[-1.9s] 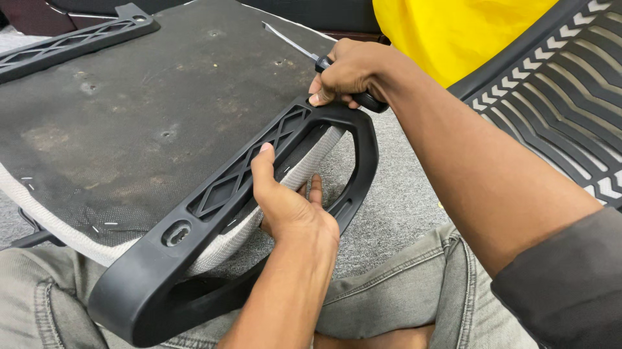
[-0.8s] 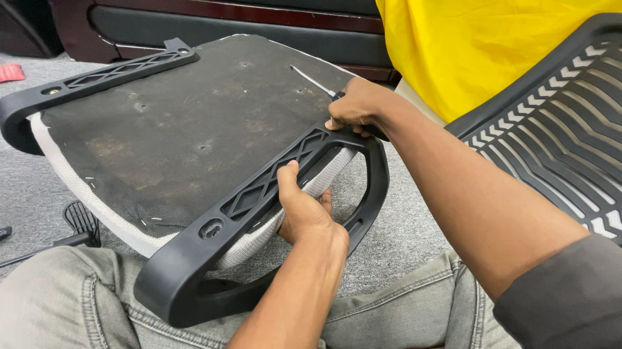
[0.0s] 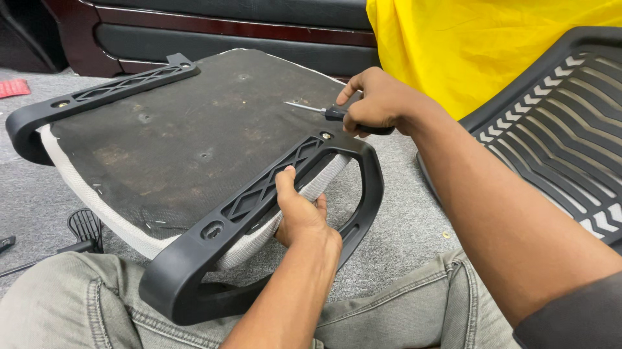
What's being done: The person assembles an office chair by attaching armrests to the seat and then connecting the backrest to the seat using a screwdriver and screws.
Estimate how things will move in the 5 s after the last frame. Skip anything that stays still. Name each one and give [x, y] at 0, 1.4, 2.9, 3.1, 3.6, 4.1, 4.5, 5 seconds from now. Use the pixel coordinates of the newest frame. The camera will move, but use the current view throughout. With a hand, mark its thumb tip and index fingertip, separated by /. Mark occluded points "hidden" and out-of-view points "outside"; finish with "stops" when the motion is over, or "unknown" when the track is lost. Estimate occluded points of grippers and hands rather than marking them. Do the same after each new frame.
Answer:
black-handled screwdriver: [336, 114] [351, 60] [335, 59] [338, 61] [342, 70] [335, 66] [345, 69] [339, 69]
left hand: [289, 167]/[302, 188] [290, 169]/[305, 194] [287, 170]/[304, 201] [286, 171]/[302, 198] [284, 172]/[300, 204] stops
right hand: [351, 128]/[346, 108] [346, 67]/outside [332, 32]/outside [333, 43]/outside [344, 51]/[356, 42] [318, 30]/[348, 33] [330, 31]/[368, 44] [332, 44]/[339, 34]

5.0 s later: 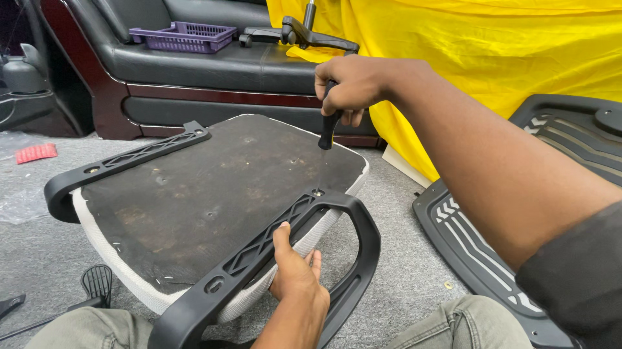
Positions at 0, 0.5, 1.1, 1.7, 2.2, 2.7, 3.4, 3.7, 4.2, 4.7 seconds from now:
right hand: [321, 111]/[327, 102] [335, 112]/[329, 105] [344, 113]/[330, 108] [343, 114]/[328, 108] [331, 113]/[364, 120] [320, 113]/[348, 113] [323, 109]/[357, 115] [322, 116]/[331, 109] [329, 115]/[332, 107] [337, 116]/[325, 105]

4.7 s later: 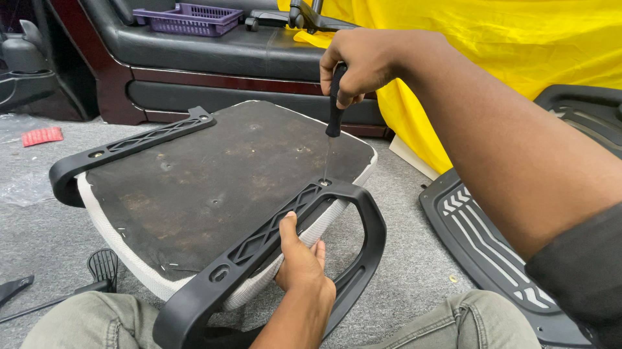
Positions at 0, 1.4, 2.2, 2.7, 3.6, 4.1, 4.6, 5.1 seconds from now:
right hand: [348, 104]/[336, 92] [341, 106]/[326, 94] [319, 100]/[355, 99] [335, 102]/[334, 89] [327, 104]/[331, 94] [318, 92]/[363, 98] [323, 103]/[342, 97] [329, 106]/[337, 101]

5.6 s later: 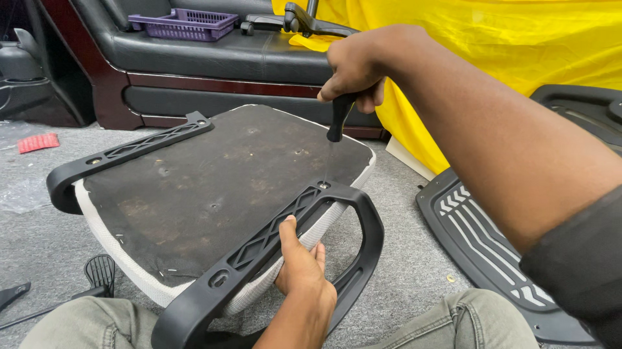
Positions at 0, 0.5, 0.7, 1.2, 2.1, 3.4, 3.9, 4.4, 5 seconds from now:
black-handled screwdriver: [337, 123] [343, 123] [348, 122] [333, 150] [342, 185] [489, 245] [565, 301] [557, 328] [550, 336]
chair seat with black underside: [219, 199] [221, 198] [222, 199] [310, 193] stops
black plastic loop armrest: [271, 237] [271, 235] [272, 235] [274, 235] [271, 235] [269, 223] stops
left hand: [290, 216]/[301, 242] [290, 214]/[305, 242] [290, 213]/[307, 242] [297, 213]/[315, 244] [343, 233]/[349, 239] [440, 237]/[440, 242] [489, 247]/[489, 252] [492, 252]/[491, 258] [492, 252]/[489, 259]
right hand: [324, 99]/[363, 103] [337, 98]/[353, 100] [347, 98]/[365, 104] [335, 147]/[356, 146] [356, 203]/[364, 195] [484, 262]/[490, 274] [545, 316]/[544, 317] [544, 345]/[541, 341] [530, 344]/[539, 346]

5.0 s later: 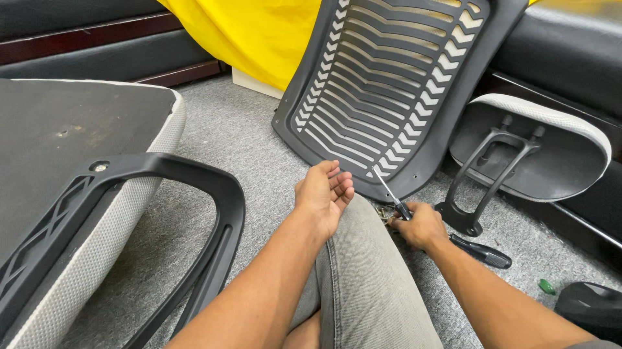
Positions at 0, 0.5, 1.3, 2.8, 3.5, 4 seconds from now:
black-handled screwdriver: [402, 209] [385, 175] [276, 117] [124, 148] [102, 164] [95, 155]
chair seat with black underside: [58, 174] [58, 174] [58, 174] outside outside outside
black plastic loop armrest: [58, 223] [58, 223] [58, 223] [81, 233] [73, 242] [66, 235]
brass screw: hidden [373, 188] [266, 140] [115, 180] [91, 190] [84, 184]
left hand: [336, 163]/[339, 169] [316, 165]/[321, 169] [212, 156]/[232, 158] [15, 267]/outside outside [3, 339]/outside
right hand: [391, 223]/[398, 220] [372, 190]/[379, 187] [262, 146]/[274, 144] [110, 185]/[128, 179] [89, 196]/[108, 192] [83, 190]/[104, 185]

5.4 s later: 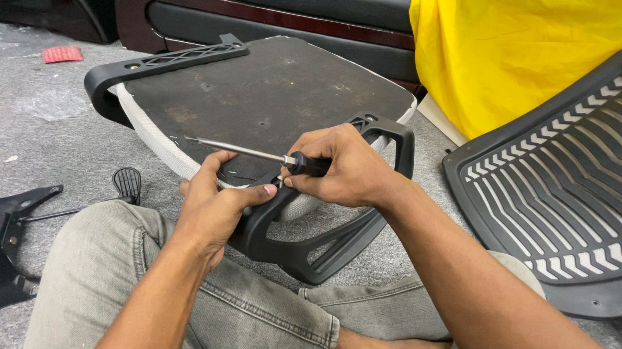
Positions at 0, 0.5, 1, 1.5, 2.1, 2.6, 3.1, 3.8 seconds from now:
black-handled screwdriver: [292, 161] [294, 172] [294, 170] [301, 138] [319, 78] [292, 73] [283, 80] [289, 88]
chair seat with black underside: [262, 116] [261, 116] [259, 115] [254, 113] [251, 118] stops
black plastic loop armrest: [311, 199] [308, 197] [300, 194] [304, 168] [314, 158] stops
right hand: [292, 184]/[292, 183] [294, 190]/[299, 191] [294, 194]/[286, 181] [326, 145]/[327, 124] [327, 54]/outside [296, 49]/outside [260, 36]/[288, 26] [272, 56]/[274, 35]

